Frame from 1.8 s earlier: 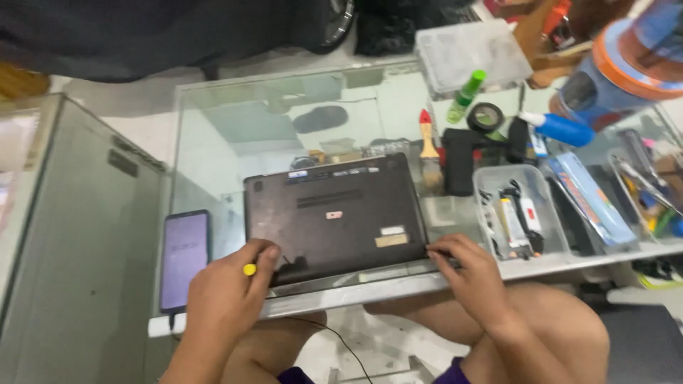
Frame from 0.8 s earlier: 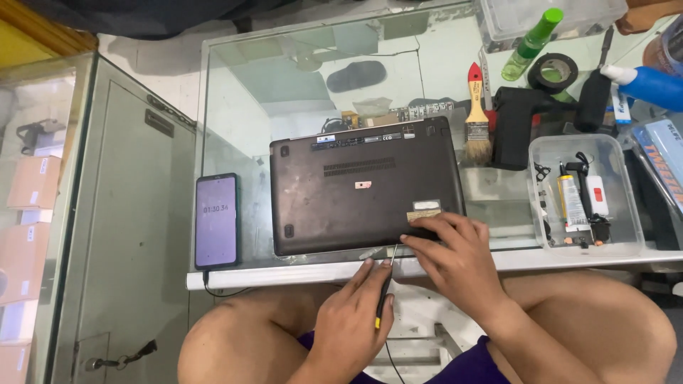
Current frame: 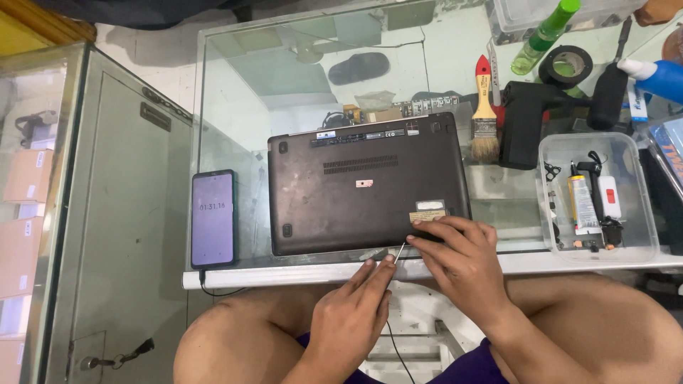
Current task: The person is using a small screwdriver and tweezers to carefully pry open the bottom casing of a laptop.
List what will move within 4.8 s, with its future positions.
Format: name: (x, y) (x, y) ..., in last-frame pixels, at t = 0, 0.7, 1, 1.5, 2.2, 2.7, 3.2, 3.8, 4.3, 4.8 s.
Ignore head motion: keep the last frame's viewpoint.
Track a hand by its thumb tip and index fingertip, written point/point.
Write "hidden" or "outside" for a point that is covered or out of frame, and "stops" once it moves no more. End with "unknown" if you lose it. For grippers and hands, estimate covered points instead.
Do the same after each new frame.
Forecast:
black screwdriver with yellow cap: (388, 279) (390, 282) (405, 273) (411, 286) (408, 286) (409, 288) (407, 291) (364, 251) (376, 237) (377, 241)
left hand: (385, 288)/(392, 265) (397, 284)/(388, 267) (414, 267)/(391, 294) (406, 302)/(418, 307) (415, 313)/(416, 314) (425, 309)/(421, 306) (430, 305)/(407, 298) (375, 253)/(378, 259) (384, 236)/(385, 248) (386, 240)/(391, 246)
right hand: (418, 248)/(408, 241) (418, 249)/(410, 241) (409, 263)/(406, 255) (413, 279)/(396, 266) (409, 302)/(399, 265) (412, 292)/(397, 270) (405, 284)/(394, 270) (418, 254)/(412, 251) stops

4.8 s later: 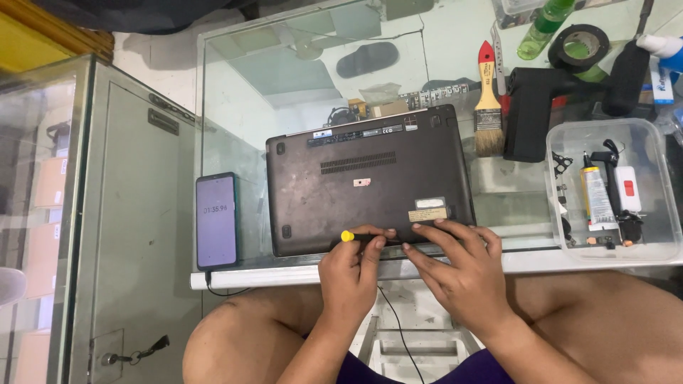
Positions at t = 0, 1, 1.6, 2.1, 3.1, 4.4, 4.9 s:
dark gray laptop: (368, 181) (356, 171) (341, 146) stops
black screwdriver with yellow cap: (370, 239) (329, 201) (258, 168) (387, 237) (377, 229) stops
curved metal tweezers: (499, 62) (499, 62) (499, 62) (450, 119) (369, 212) (357, 216) (358, 215)
left hand: (378, 238)/(384, 244) (329, 197)/(339, 200) (268, 163)/(282, 161) (374, 240)/(385, 227) (353, 228)/(359, 209) (345, 213)/(344, 204) (341, 214)/(346, 205)
right hand: (413, 255)/(404, 252) (402, 229)/(400, 214) (429, 199)/(439, 155) (492, 54)/(480, 49) (392, 219)/(391, 184) (405, 220)/(399, 188) (406, 219)/(400, 187)

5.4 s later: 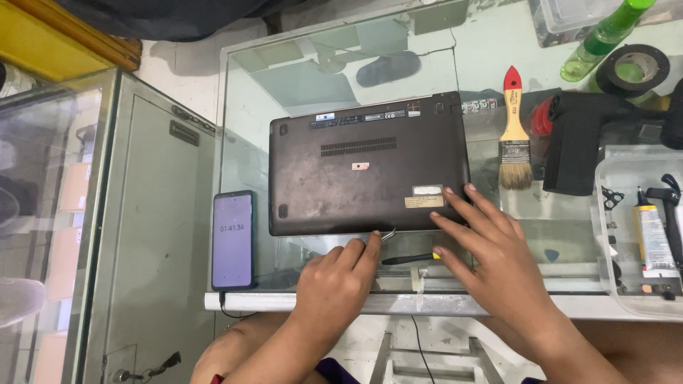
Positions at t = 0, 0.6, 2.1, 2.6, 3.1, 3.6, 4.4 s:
curved metal tweezers: (382, 238) (382, 238) (299, 246) (317, 242) (318, 240) stops
left hand: (353, 249)/(372, 235) (359, 247)/(373, 238) (292, 257)/(296, 240) (301, 250)/(305, 238) (302, 249)/(305, 236) (279, 254)/(304, 239) (270, 249)/(304, 235)
right hand: (438, 252)/(430, 217) (438, 252)/(430, 218) (441, 245)/(434, 214) (444, 239)/(438, 211) stops

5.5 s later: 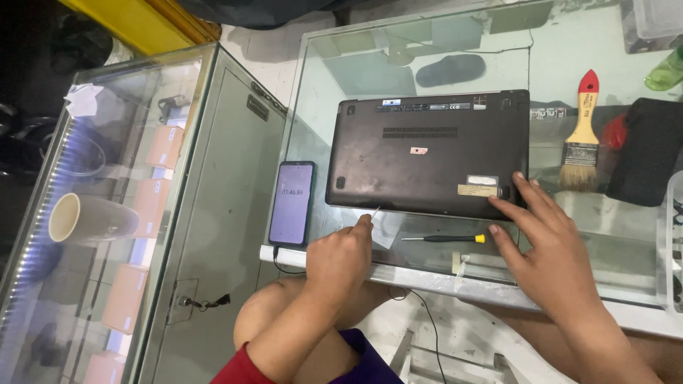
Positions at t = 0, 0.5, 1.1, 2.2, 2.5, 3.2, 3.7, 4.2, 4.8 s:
curved metal tweezers: (371, 219) (377, 248) (368, 233) (376, 215) stops
left hand: (360, 228)/(364, 231) (380, 221)/(395, 220) (366, 241)/(373, 243) (366, 232)/(369, 216) (364, 231)/(368, 215) (368, 231)/(370, 211) stops
right hand: (494, 229)/(491, 200) (497, 231)/(494, 199) (491, 238)/(491, 212) stops

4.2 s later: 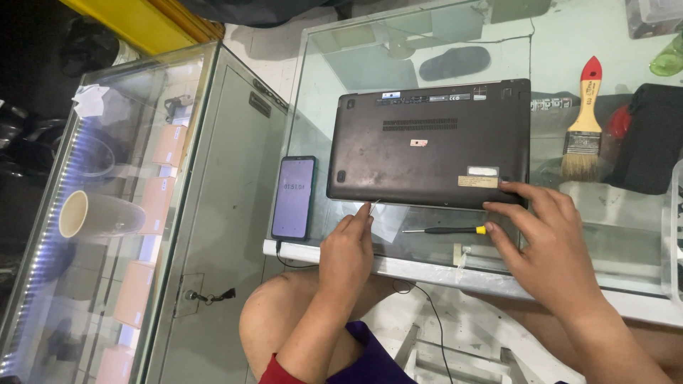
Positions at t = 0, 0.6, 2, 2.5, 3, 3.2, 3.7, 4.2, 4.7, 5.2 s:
curved metal tweezers: (372, 208) (372, 208) (367, 205) (362, 212) (357, 201) stops
left hand: (367, 222)/(367, 204) (367, 223)/(367, 204) (348, 226)/(351, 228) (345, 216)/(352, 206) (352, 204)/(349, 202) (354, 205)/(350, 204) (354, 205)/(351, 205) (352, 203)/(352, 203) (347, 207)/(355, 203) (349, 200)/(350, 209)
right hand: (490, 226)/(487, 208) (489, 227)/(486, 208) (490, 226)/(487, 208) (481, 235)/(478, 224) (404, 207)/(396, 195) (406, 202)/(394, 197) stops

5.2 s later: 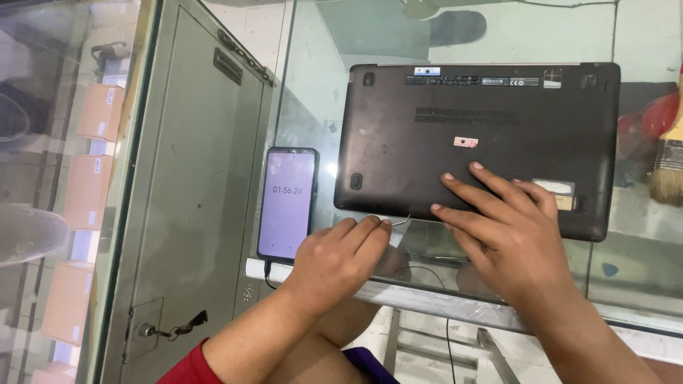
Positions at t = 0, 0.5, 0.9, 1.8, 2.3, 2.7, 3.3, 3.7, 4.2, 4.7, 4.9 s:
black screwdriver with yellow cap: hidden hidden hidden (516, 258) (507, 222) (499, 223) (405, 266) (411, 258) (409, 256) (403, 253) (401, 257)
curved metal tweezers: (396, 223) (398, 223) (396, 221) (391, 232) (381, 258) (419, 265) (380, 241) stops
left hand: (378, 221)/(379, 232) (376, 226)/(383, 227) (374, 225)/(382, 225) (384, 242)/(375, 245) (387, 280)/(383, 251) (405, 275)/(410, 244) (392, 309)/(389, 312) (409, 296)/(402, 327) (406, 290)/(397, 322) (437, 293)/(383, 304) (436, 294)/(376, 305)
right hand: (451, 221)/(436, 214) (451, 221)/(436, 214) (451, 222)/(435, 214) (555, 280)/(549, 264) (533, 228)/(529, 203) (503, 226)/(508, 190) (414, 278)/(413, 231) (415, 273)/(398, 260) (413, 270)/(397, 260) (416, 265)/(407, 257) (405, 268)/(406, 264)

